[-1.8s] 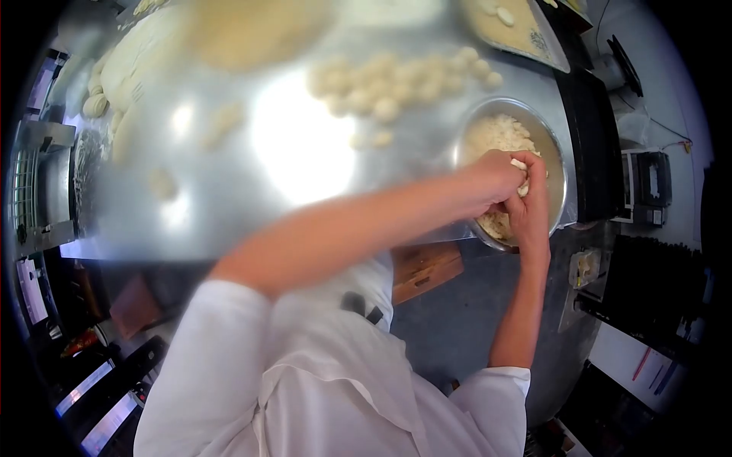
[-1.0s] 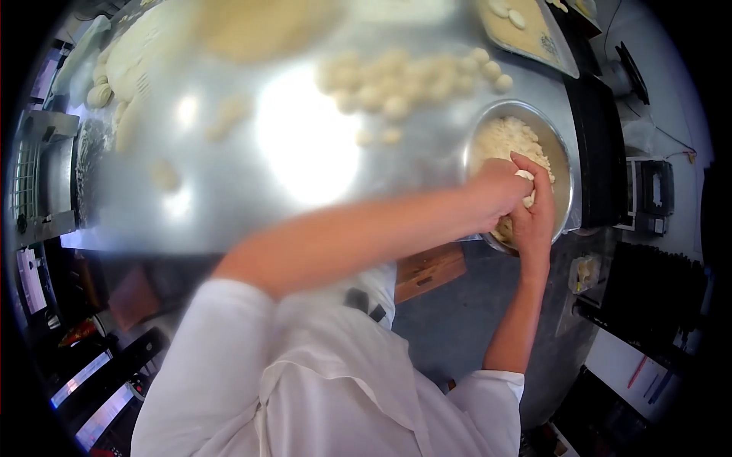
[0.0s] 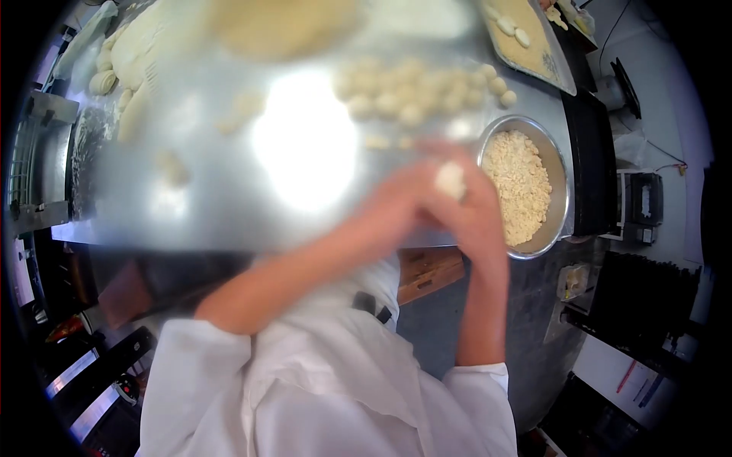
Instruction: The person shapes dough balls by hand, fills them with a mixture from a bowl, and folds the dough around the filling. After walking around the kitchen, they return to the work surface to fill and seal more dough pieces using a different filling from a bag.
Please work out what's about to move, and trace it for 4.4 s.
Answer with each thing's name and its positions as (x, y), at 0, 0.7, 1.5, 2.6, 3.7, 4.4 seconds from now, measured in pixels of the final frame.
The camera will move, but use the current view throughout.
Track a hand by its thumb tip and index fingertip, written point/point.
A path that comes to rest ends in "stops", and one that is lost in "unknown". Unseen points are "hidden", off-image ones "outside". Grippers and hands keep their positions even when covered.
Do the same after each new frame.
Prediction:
white dough ball: (451, 181) (325, 185) (321, 194) (333, 205) (297, 165) (391, 139)
left hand: (434, 159)/(454, 170) (298, 165)/(329, 164) (289, 178)/(326, 194) (320, 177)/(345, 190) (299, 185)/(298, 158) (239, 191)/(247, 187)
right hand: (435, 170)/(430, 145) (304, 162)/(301, 158) (291, 179)/(287, 165) (331, 201)/(332, 183) (365, 195)/(368, 180) (379, 147)/(396, 128)

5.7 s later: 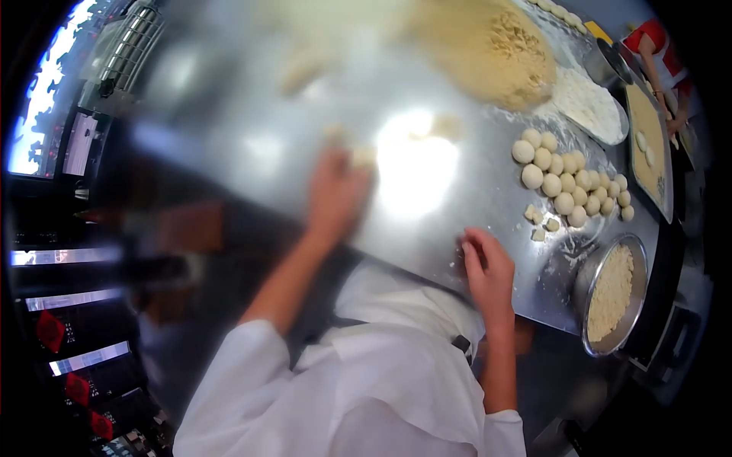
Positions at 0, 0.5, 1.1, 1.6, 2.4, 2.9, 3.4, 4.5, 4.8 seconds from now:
white dough ball: (361, 158) (470, 206) (473, 214) (476, 221) (603, 289) (602, 288) (601, 291) (618, 297) (615, 294)
left hand: (369, 171)/(358, 158) (416, 206)/(419, 191) (405, 201)/(414, 197) (463, 211)/(472, 208) (614, 292)/(612, 288) (613, 278)/(611, 278) (612, 282)/(609, 282) (625, 279)/(629, 284) (621, 280)/(626, 284)
right hand: (468, 249)/(472, 232) (478, 219)/(491, 192) (457, 162)/(478, 139) (473, 230)/(486, 214) (634, 265)/(636, 258) (600, 326)/(609, 313) (591, 320)/(598, 308) (624, 304)/(629, 295) (625, 300)/(628, 291)

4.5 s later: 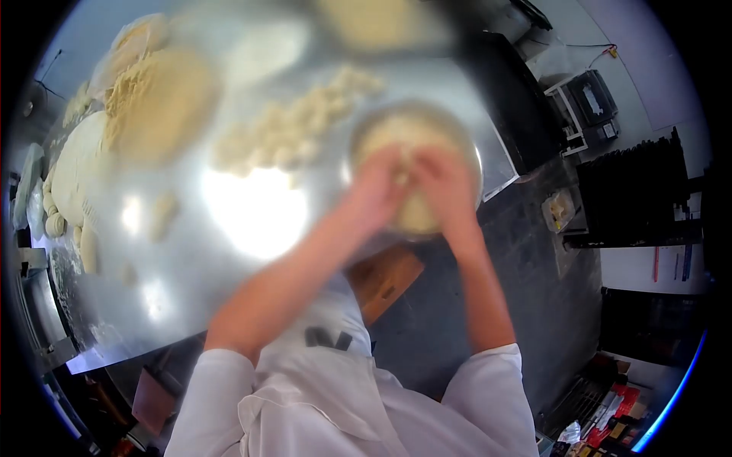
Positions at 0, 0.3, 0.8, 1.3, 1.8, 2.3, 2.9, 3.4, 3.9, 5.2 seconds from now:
white dough ball: (404, 169) (400, 169) (407, 162) (404, 158) (404, 154) (416, 153) (412, 156) (413, 160) (373, 185) (213, 252)
left hand: (393, 147)/(409, 144) (395, 151)/(410, 146) (396, 148)/(412, 139) (392, 145)/(407, 134) (399, 150)/(401, 137) (418, 150)/(424, 148) (399, 169)/(407, 162) (417, 168)/(418, 171) (360, 173)/(378, 175) (195, 249)/(227, 239)
right hand: (416, 167)/(413, 155) (413, 163)/(408, 154) (421, 160)/(418, 142) (431, 158)/(427, 146) (436, 161)/(434, 144) (404, 177)/(423, 128) (405, 173)/(427, 122) (407, 179)/(412, 148) (353, 212)/(367, 143) (190, 251)/(189, 242)

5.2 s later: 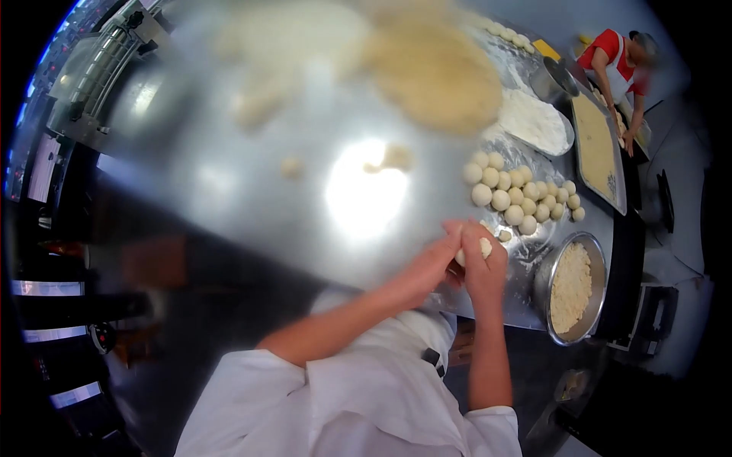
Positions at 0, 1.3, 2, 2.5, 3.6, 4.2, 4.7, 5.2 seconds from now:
white dough ball: (474, 250) (464, 264) (456, 267) (452, 280) (451, 269) (438, 231) (428, 242) (528, 247)
left hand: (459, 234)/(477, 246) (450, 242)/(471, 258) (448, 247)/(465, 261) (461, 268)/(463, 287) (439, 251)/(454, 262) (441, 255)/(446, 230) (377, 237)/(387, 234) (385, 239)/(396, 239)
right hand: (464, 234)/(456, 223) (463, 252)/(457, 226) (465, 271)/(468, 246) (464, 251)/(473, 256) (460, 257)/(450, 245) (480, 259)/(483, 243) (420, 258)/(446, 227) (522, 251)/(537, 240)

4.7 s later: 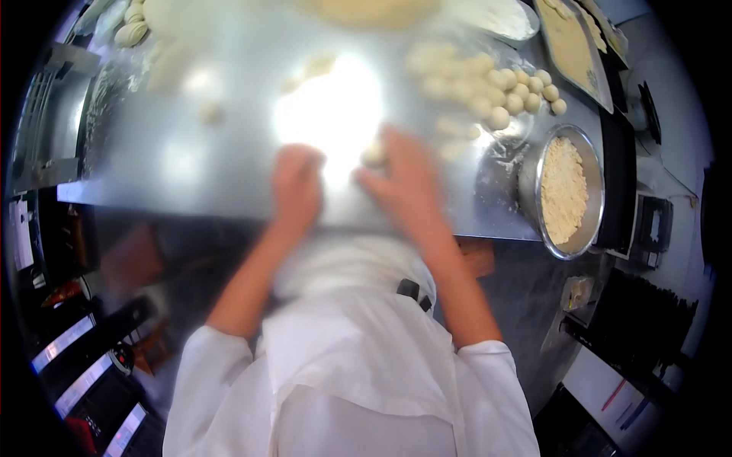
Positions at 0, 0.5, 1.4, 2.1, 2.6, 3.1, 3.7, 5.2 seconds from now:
white dough ball: (373, 152) (504, 144) (518, 126) stops
bunch of small dough scraps: (455, 136) (455, 136) (455, 136) (443, 128) (372, 90) (301, 62) hidden hidden
beige dough scrap lump: (312, 69) (312, 69) (312, 69) (312, 69) (312, 69) (300, 78) hidden (313, 52)
left hand: (310, 160)/(319, 153) (319, 160)/(330, 157) (325, 159)/(335, 156) (389, 161)/(397, 130) (292, 151)/(286, 126) (282, 114)/(272, 89) (206, 132)/(185, 110) (303, 144)/(310, 135)
right hand: (364, 173)/(387, 129) (496, 148)/(512, 133) (509, 129)/(522, 114) (430, 146)/(442, 116) (348, 89)/(354, 75) (312, 85)/(319, 47) (287, 50)/(292, 41) (334, 120)/(353, 78)

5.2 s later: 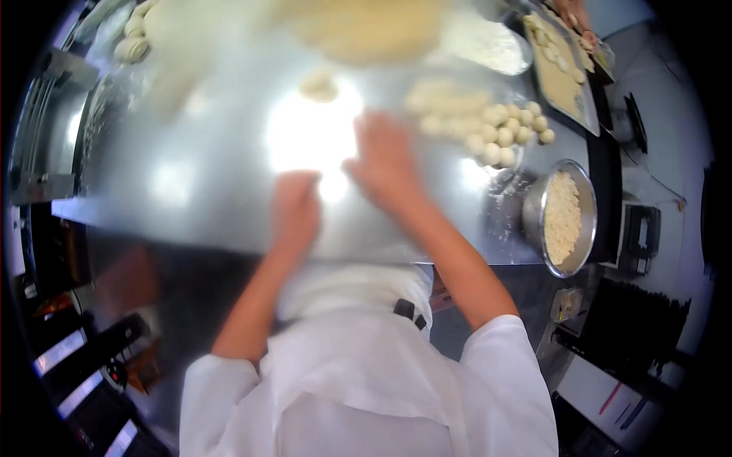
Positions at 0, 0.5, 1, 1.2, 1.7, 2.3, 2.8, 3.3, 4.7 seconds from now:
bunch of white dough balls: (463, 115) (463, 115) (463, 115) (463, 115) (463, 115) (463, 115) (463, 115) (471, 127) (456, 134)
left hand: (310, 183)/(317, 175) (314, 178)/(320, 168) (330, 159)/(336, 150) (335, 152)/(343, 144) (338, 148)/(346, 141) (336, 154)/(344, 148) (339, 152)/(338, 126) (431, 141)/(453, 88) (440, 132)/(462, 102)
right hand: (340, 161)/(358, 118) (437, 154)/(447, 133) (504, 65)/(510, 59) (509, 63)/(509, 62) (514, 68)/(513, 64) (444, 125)/(453, 113) (482, 155)/(502, 135) (477, 162)/(513, 135) (454, 157)/(469, 139)

